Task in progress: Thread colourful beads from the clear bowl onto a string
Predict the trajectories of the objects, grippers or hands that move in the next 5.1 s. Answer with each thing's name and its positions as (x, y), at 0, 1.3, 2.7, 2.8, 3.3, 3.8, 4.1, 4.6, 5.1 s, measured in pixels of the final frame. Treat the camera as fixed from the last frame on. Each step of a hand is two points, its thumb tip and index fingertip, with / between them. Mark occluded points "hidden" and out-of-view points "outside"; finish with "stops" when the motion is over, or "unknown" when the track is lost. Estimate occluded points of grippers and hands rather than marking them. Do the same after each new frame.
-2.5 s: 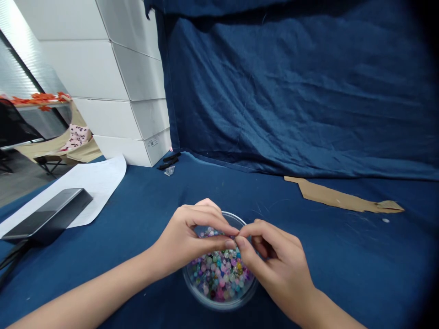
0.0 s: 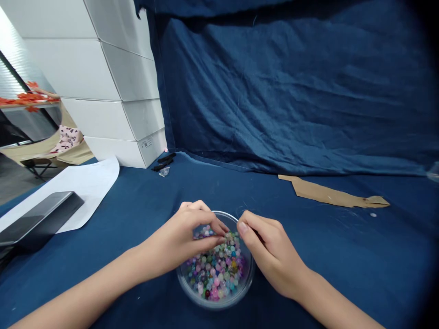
thin clear string: (237, 222) (238, 225) (236, 230) (235, 231) (234, 232) (226, 230) (225, 230) (237, 220) (226, 225)
left hand: (224, 241)/(224, 242) (230, 241)/(232, 230) (228, 244)/(231, 231) (228, 245)/(231, 232) (228, 241)/(231, 224) (227, 239)/(227, 218) (226, 233)/(224, 216) (226, 233)/(221, 223) (227, 232)/(224, 222)
right hand: (240, 224)/(250, 244) (244, 232)/(253, 258) (238, 243)/(251, 260) (237, 244)/(250, 261) (235, 246)/(250, 262) (229, 245)/(223, 242) (227, 239)/(222, 239) (243, 222)/(240, 226) (232, 234)/(224, 223)

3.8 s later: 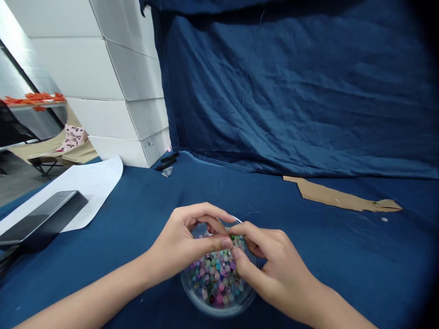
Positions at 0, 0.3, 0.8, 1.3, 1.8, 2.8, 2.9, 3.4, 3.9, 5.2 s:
thin clear string: (232, 235) (231, 235) (243, 223) (232, 229) (232, 235) (247, 226) (249, 228) (245, 230) (244, 232) (237, 237)
left hand: (234, 244)/(234, 222) (232, 239)/(230, 221) (232, 238)/(227, 227) (234, 237)/(230, 226) (225, 237)/(228, 238) (233, 243)/(233, 233) (233, 244)/(238, 230) (235, 252)/(234, 238) (237, 255)/(236, 239) (235, 243)/(236, 234)
right hand: (235, 251)/(229, 247) (233, 244)/(227, 243) (249, 226)/(246, 230) (238, 239)/(230, 227) (235, 233)/(236, 242) (250, 221)/(250, 234) (252, 223)/(250, 236) (250, 226)/(248, 239) (248, 227)/(246, 238) (236, 234)/(236, 243)

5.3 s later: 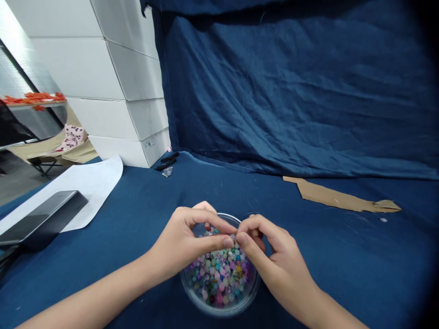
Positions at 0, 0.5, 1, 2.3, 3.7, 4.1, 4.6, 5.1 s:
thin clear string: (237, 236) (232, 236) (245, 220) (251, 220) (237, 234) stops
light green bead: hidden hidden hidden (228, 232) (233, 238) stops
left hand: (236, 243)/(236, 234) (233, 239)/(221, 219) (232, 236)/(219, 220) (229, 239)/(225, 239) (236, 247)/(236, 237) (237, 244)/(237, 236) stops
right hand: (237, 234)/(237, 243) (232, 236)/(234, 251) (249, 221)/(244, 223) (257, 215)/(253, 226) (240, 231)/(234, 238) (243, 231)/(239, 243) stops

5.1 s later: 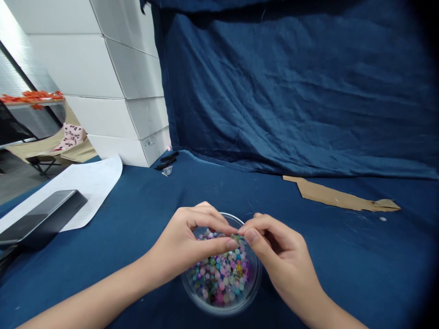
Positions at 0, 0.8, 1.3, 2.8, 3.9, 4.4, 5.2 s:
thin clear string: (241, 232) (239, 236) (239, 235) (239, 237) (264, 208) (264, 206) (253, 217)
left hand: (238, 245)/(241, 236) (237, 243)/(241, 233) (239, 244)/(248, 235) (238, 245)/(246, 234) (265, 218)/(268, 210) (260, 207)/(263, 207) (228, 253)/(222, 255)
right hand: (245, 230)/(241, 243) (241, 235)/(240, 250) (240, 236)/(240, 253) (239, 238)/(245, 259) (261, 207)/(263, 219) (260, 208)/(254, 210) (255, 218)/(259, 228)

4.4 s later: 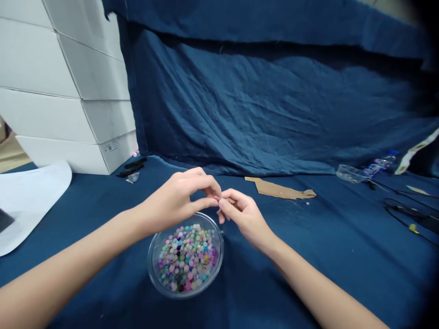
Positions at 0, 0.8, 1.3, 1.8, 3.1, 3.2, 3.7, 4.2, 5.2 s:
thin clear string: (220, 199) (214, 211) (213, 214) (214, 215) (212, 215) (212, 214) (212, 215) (210, 220) (209, 218)
left hand: (217, 200)/(218, 199) (194, 248)/(189, 250) (188, 240)/(190, 244) (190, 245)/(193, 248) (203, 233)/(203, 224) (203, 233)/(204, 224) (203, 228)/(206, 221) (203, 225)/(208, 219) (208, 223)/(212, 215)
right hand: (217, 201)/(214, 204) (215, 211)/(219, 219) (213, 214)/(216, 223) (217, 214)/(219, 224) (215, 216)/(216, 221) (215, 216)/(216, 221) (216, 217)/(217, 223) (212, 221)/(214, 228) (211, 214)/(212, 222)

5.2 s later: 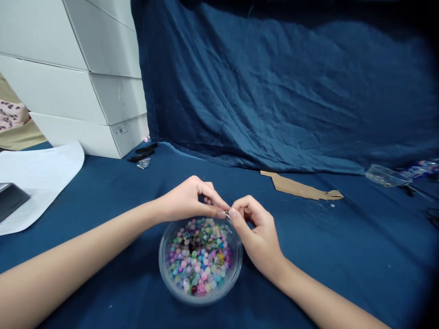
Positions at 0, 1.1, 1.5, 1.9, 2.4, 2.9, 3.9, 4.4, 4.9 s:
thin clear string: (229, 213) (227, 202) (230, 201) (234, 202) (232, 213) stops
bluish purple bead: hidden hidden hidden (222, 245) (223, 218) stops
left hand: (228, 219)/(232, 210) (212, 215)/(212, 214) (218, 249)/(215, 249) (220, 250)/(222, 247) (221, 229)/(230, 216) (223, 229)/(229, 218) (224, 226)/(232, 216) stops
right hand: (232, 209)/(233, 218) (232, 203)/(231, 210) (235, 201)/(234, 208) (239, 202)/(241, 211) (238, 213)/(237, 223) (237, 214)/(238, 226) (231, 214)/(234, 227) stops

